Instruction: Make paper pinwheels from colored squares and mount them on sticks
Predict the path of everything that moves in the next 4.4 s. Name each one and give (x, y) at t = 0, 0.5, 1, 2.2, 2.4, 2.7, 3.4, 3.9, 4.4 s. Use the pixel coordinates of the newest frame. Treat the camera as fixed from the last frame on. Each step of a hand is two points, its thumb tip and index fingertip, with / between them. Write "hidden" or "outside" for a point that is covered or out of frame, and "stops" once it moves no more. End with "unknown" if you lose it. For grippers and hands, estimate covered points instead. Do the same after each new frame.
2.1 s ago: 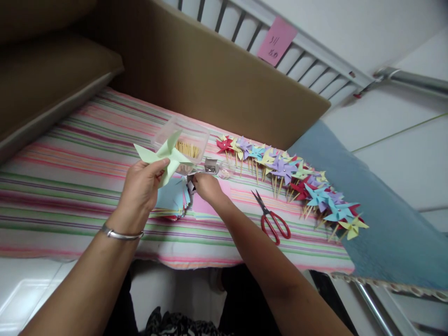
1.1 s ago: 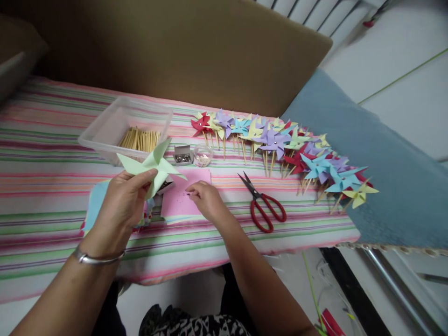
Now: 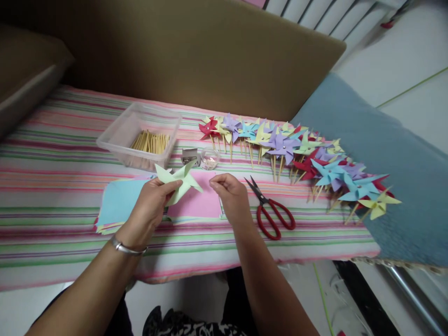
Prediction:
light green paper pinwheel: (179, 181) (189, 189) (188, 188) (194, 192) (195, 192) (194, 191) (191, 190) (191, 184) (192, 191)
small metal thumbtack: (211, 182) (195, 190) (194, 190) hidden hidden hidden hidden (192, 185) hidden
left hand: (186, 181)/(181, 181) (198, 187)/(194, 188) (196, 188)/(195, 184) (203, 192)/(202, 187) (202, 193)/(201, 187) (202, 192)/(201, 186) (199, 190)/(198, 185) (194, 187)/(193, 181) (197, 192)/(195, 185)
right hand: (211, 184)/(210, 185) (197, 190)/(195, 191) (196, 191)/(195, 191) (200, 192)/(201, 192) (200, 192)/(202, 192) (200, 191)/(201, 191) (198, 189)/(198, 190) (196, 191)/(202, 183) (193, 193)/(199, 198)

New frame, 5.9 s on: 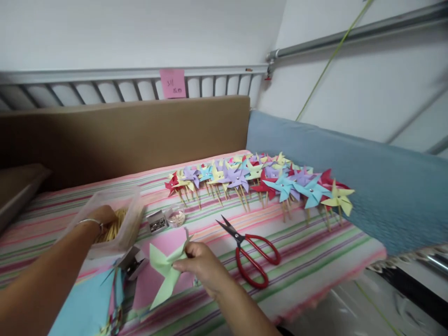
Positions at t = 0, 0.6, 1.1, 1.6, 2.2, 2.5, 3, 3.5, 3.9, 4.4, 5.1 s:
light green paper pinwheel: (169, 265) (175, 259) (184, 278) (153, 282) (158, 285) (157, 288) (157, 289) (158, 288) (159, 286) (162, 280) (162, 277)
wooden stick: hidden hidden (161, 254) (157, 263) (160, 268) (159, 269) (157, 271) (157, 271) (159, 269) (160, 266) (160, 264)
right hand: (170, 266)/(169, 257) (180, 260)/(177, 248) (185, 268)/(184, 261) (157, 276)/(152, 279) (168, 274)/(155, 278) (166, 277)/(154, 281) (166, 278)/(155, 282) (167, 276)/(158, 282) (167, 275)/(158, 280) (167, 270)/(161, 274) (164, 268)/(159, 271)

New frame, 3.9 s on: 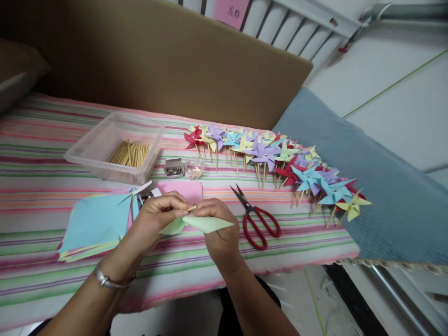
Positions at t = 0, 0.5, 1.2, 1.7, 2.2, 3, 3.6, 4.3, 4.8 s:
light green paper pinwheel: (193, 223) (193, 219) (194, 216) (194, 216) (193, 216) (190, 214) (186, 209) (188, 206) (190, 202)
left hand: (190, 211)/(189, 211) (188, 209)/(189, 207) (188, 207)/(189, 208) (189, 208)/(189, 209) (188, 207)/(190, 208) (189, 207)/(189, 207) (190, 206)/(189, 201) (189, 203)/(188, 194) (181, 195)/(181, 191)
right hand: (199, 216)/(194, 217) (197, 212)/(195, 213) (195, 209)/(195, 210) (197, 210)/(195, 211) (196, 209)/(196, 213) (197, 207)/(196, 209) (194, 204)/(195, 201) (195, 205)/(197, 197) (196, 203)/(195, 193)

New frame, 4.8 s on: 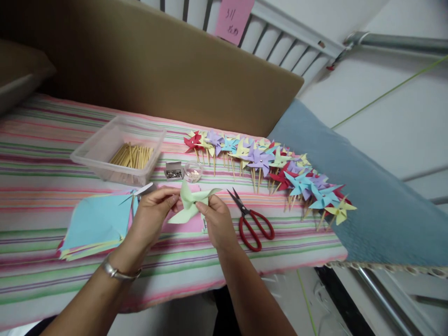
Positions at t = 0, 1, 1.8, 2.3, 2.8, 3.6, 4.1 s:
light green paper pinwheel: (191, 203) (187, 205) (187, 217) (194, 215) stops
wooden stick: hidden hidden (232, 197) (202, 198) (195, 203) stops
left hand: (182, 196)/(183, 192) (191, 205)/(185, 197) (189, 211)/(187, 211) (191, 210)/(192, 212) (192, 210)/(196, 210) (187, 208)/(194, 208) (187, 208)/(193, 207)
right hand: (196, 204)/(195, 194) (204, 200)/(198, 201) (234, 185)/(229, 186) (203, 201)/(201, 200) (197, 204)/(196, 204) stops

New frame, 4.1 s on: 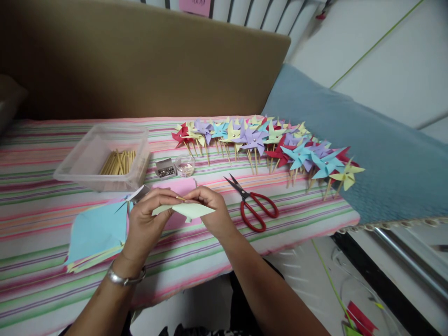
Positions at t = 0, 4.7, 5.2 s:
light green paper pinwheel: (187, 210) (187, 152) (219, 138)
wooden stick: (181, 198) (195, 178) (218, 159)
left hand: (177, 205)/(182, 203) (154, 186)/(144, 173) (155, 188)/(150, 178)
right hand: (183, 201)/(184, 201) (197, 191)/(196, 193) (217, 170)/(217, 173)

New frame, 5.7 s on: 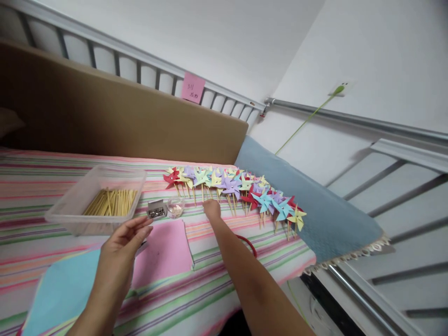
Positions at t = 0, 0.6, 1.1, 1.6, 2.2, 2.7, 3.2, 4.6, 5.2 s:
stack of colored paper squares with blue top: (63, 292) (63, 292) (63, 292) (63, 292) (63, 292) (84, 278) (84, 282) (79, 284) (80, 285)
left hand: (151, 225)/(146, 217) (152, 227)/(147, 218) (95, 271)/(95, 260) outside/(66, 324) (71, 316)/(69, 291) (65, 308)/(71, 282) (57, 319)/(68, 287) (55, 297)/(49, 309) (71, 278)/(57, 301)

